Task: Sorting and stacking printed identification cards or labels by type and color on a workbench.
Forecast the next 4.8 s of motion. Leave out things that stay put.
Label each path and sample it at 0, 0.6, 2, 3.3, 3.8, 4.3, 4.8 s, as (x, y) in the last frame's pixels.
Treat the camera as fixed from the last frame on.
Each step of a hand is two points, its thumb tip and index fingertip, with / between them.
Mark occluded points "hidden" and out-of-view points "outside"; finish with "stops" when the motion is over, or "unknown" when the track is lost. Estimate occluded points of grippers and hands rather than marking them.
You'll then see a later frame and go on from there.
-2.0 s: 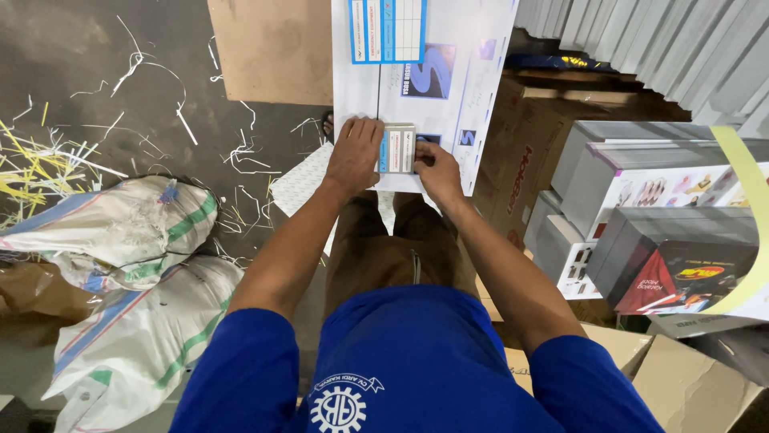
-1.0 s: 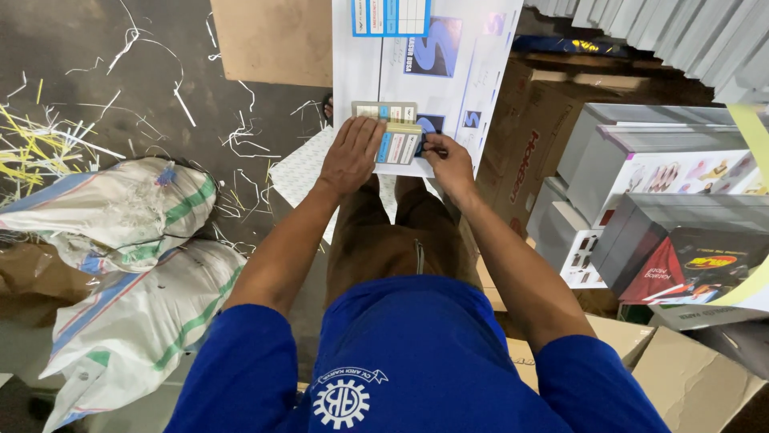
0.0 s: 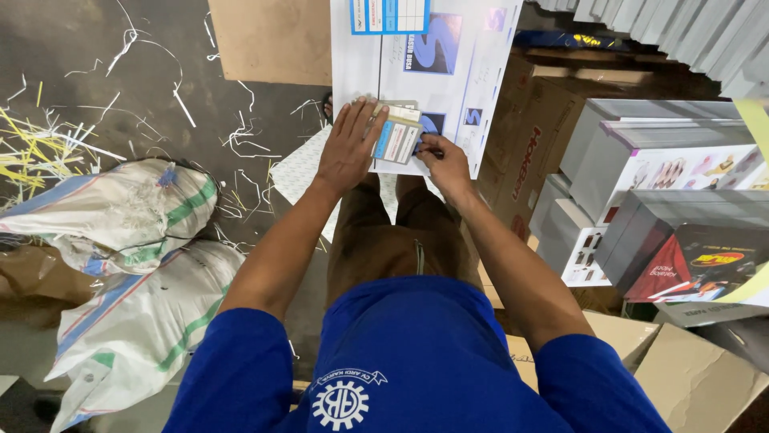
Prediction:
left hand: (366, 142)/(384, 107) (364, 150)/(381, 104) (362, 152)/(368, 105) (351, 139)/(353, 127) (341, 124)/(334, 114) outside outside
right hand: (423, 155)/(423, 139) (410, 161)/(416, 127) (403, 164)/(384, 105) (413, 158)/(406, 123) (454, 137)/(462, 116) outside outside

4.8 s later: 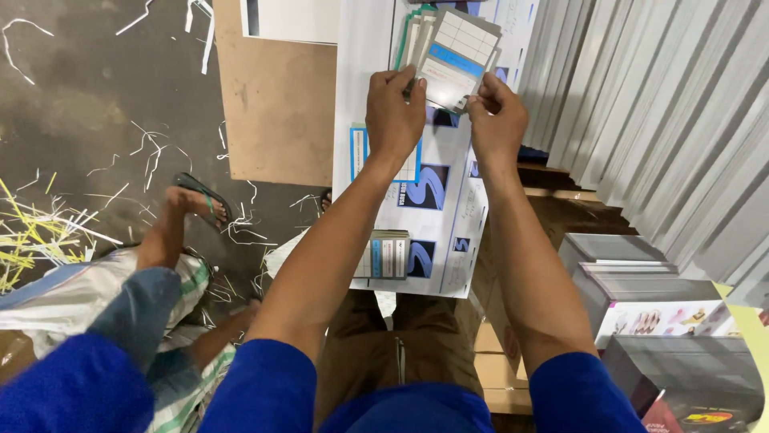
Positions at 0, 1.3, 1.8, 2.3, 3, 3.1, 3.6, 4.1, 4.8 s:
bundle of gray cards with blue stripe: (457, 60) (466, 118) (434, 91) (444, 150) (421, 158) (419, 163) (442, 191) (385, 314) (381, 285)
left hand: (423, 84)/(413, 68) (440, 123)/(438, 119) (408, 100)/(408, 101) (418, 164)/(410, 164) (368, 171)/(355, 151) (350, 183)/(341, 162) (317, 250)/(320, 235) (340, 309)/(363, 302) (343, 295)/(363, 268)
right hand: (473, 102)/(487, 76) (497, 128)/(519, 95) (498, 116)/(511, 90) (461, 173)/(467, 154) (435, 180)/(440, 174) (433, 180)/(439, 175) (455, 219)/(464, 204) (405, 323)/(415, 311) (397, 297)/(407, 287)

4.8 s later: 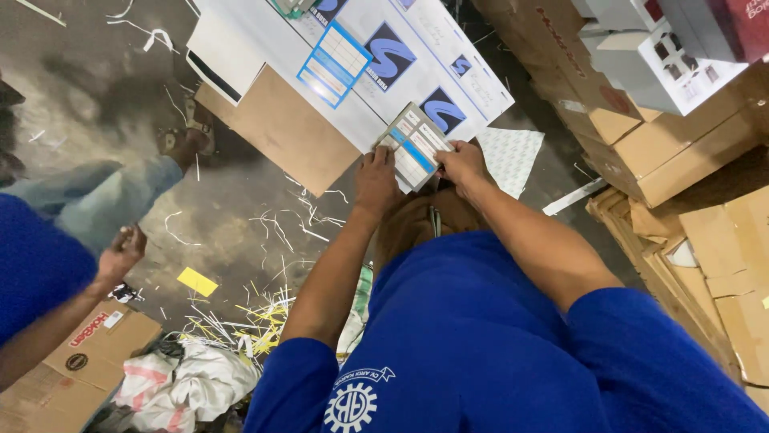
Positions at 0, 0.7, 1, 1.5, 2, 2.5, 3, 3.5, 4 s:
bundle of gray cards with blue stripe: (413, 153) (402, 95) (359, 55) (350, 86) (347, 104) (351, 136) (356, 155) (352, 160) (358, 165)
bundle of gray cards with blue stripe: outside outside outside (366, 17) (367, 9) (397, 61) (424, 107) (447, 147) (436, 147)
left hand: (391, 181)/(390, 151) (390, 108)/(382, 104) (347, 70)/(340, 64) (341, 100)/(335, 91) (336, 118)/(333, 112) (341, 147)/(336, 144) (345, 164)/(342, 164) (343, 169)/(340, 171) (349, 175)/(345, 173)
right hand: (435, 154)/(443, 146) (420, 101)/(425, 93) (397, 12)/(395, 7) outside outside outside outside (459, 132)/(462, 122) (455, 136)/(464, 121)

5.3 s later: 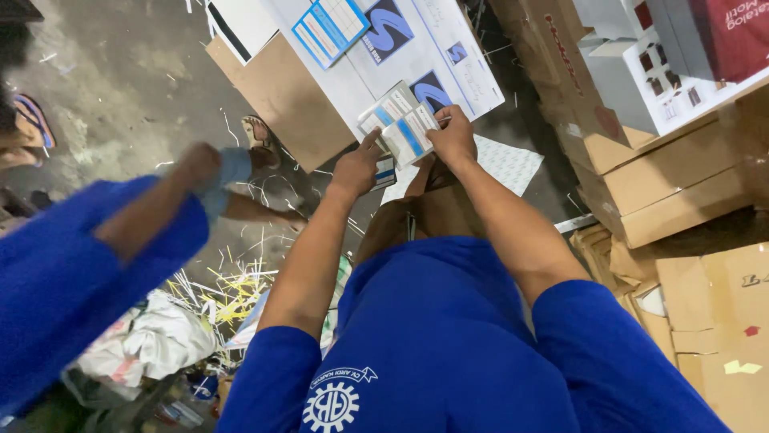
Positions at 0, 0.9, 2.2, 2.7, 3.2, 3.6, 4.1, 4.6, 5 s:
bundle of gray cards with blue stripe: (380, 171) (380, 172) (382, 170) (383, 169) (392, 180) (397, 179) (389, 161) (387, 91) (390, 59)
bundle of gray cards with blue stripe: (411, 136) (411, 138) (411, 132) (412, 135) (416, 142) (417, 144) (422, 138) (426, 73) (431, 29)
left hand: (373, 171)/(379, 153) (370, 174)/(375, 161) (370, 167)/(376, 156) (374, 168)/(377, 155) (385, 174)/(381, 155) (390, 175)/(386, 163) (376, 160)/(373, 150) (371, 98)/(365, 89) (375, 65)/(366, 55)
right hand: (432, 136)/(438, 120) (428, 134)/(435, 118) (432, 125)/(445, 113) (433, 130)/(445, 116) (434, 135)/(443, 116) (434, 140)/(451, 122) (439, 137)/(440, 122) (435, 81)/(435, 64) (441, 34)/(438, 16)

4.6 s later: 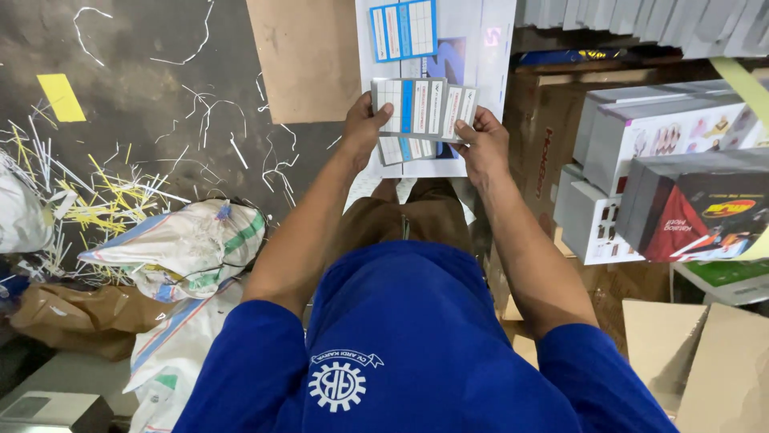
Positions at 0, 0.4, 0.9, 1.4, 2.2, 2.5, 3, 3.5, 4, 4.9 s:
bundle of gray cards with blue stripe: (408, 107) (428, 84) (448, 125) (478, 102) (466, 42) (445, 31) (386, 87) (394, 89) (396, 93) (414, 26)
bundle of gray cards with blue stripe: (452, 112) (477, 81) (487, 116) (514, 97) (491, 29) (468, 15) hidden hidden hidden hidden
bundle of gray cards with blue stripe: hidden outside outside outside outside outside outside outside outside (463, 18)
left hand: (392, 106)/(388, 94) (414, 83)/(407, 67) (434, 125)/(424, 117) (461, 100)/(453, 90) (443, 50)/(432, 37) (429, 47)/(421, 34) (373, 103)/(367, 88) (379, 105)/(374, 93) (379, 116)/(373, 103) (403, 42)/(395, 36)
right hand: (456, 123)/(463, 109) (483, 91)/(488, 74) (492, 123)/(494, 108) (517, 106)/(518, 89) (494, 37)/outside (482, 0)/outside outside outside outside (457, 29)/outside

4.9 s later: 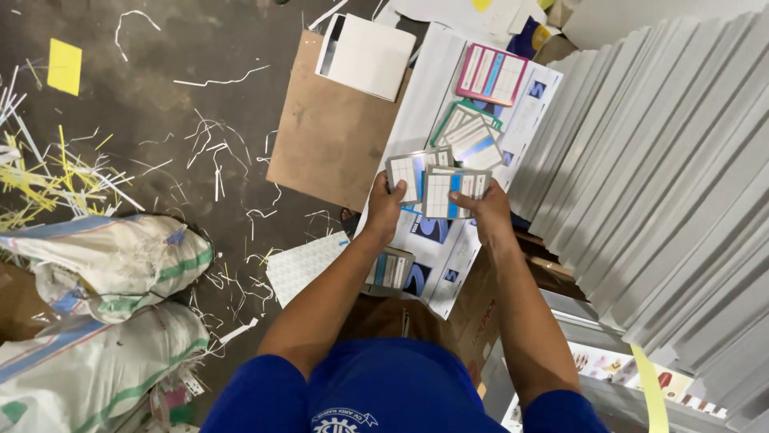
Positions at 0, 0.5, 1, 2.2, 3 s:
bundle of gray cards with blue stripe: (475, 146) (475, 146) (474, 147) (473, 154) (490, 170)
left hand: (404, 180)/(399, 170) (422, 174)/(417, 165) (416, 180)/(405, 168) (397, 189)/(390, 176) (404, 186)/(394, 176)
right hand: (448, 198)/(470, 183) (453, 182)/(473, 177) (471, 157)/(488, 146) (479, 158)/(499, 116) (489, 171)/(500, 158)

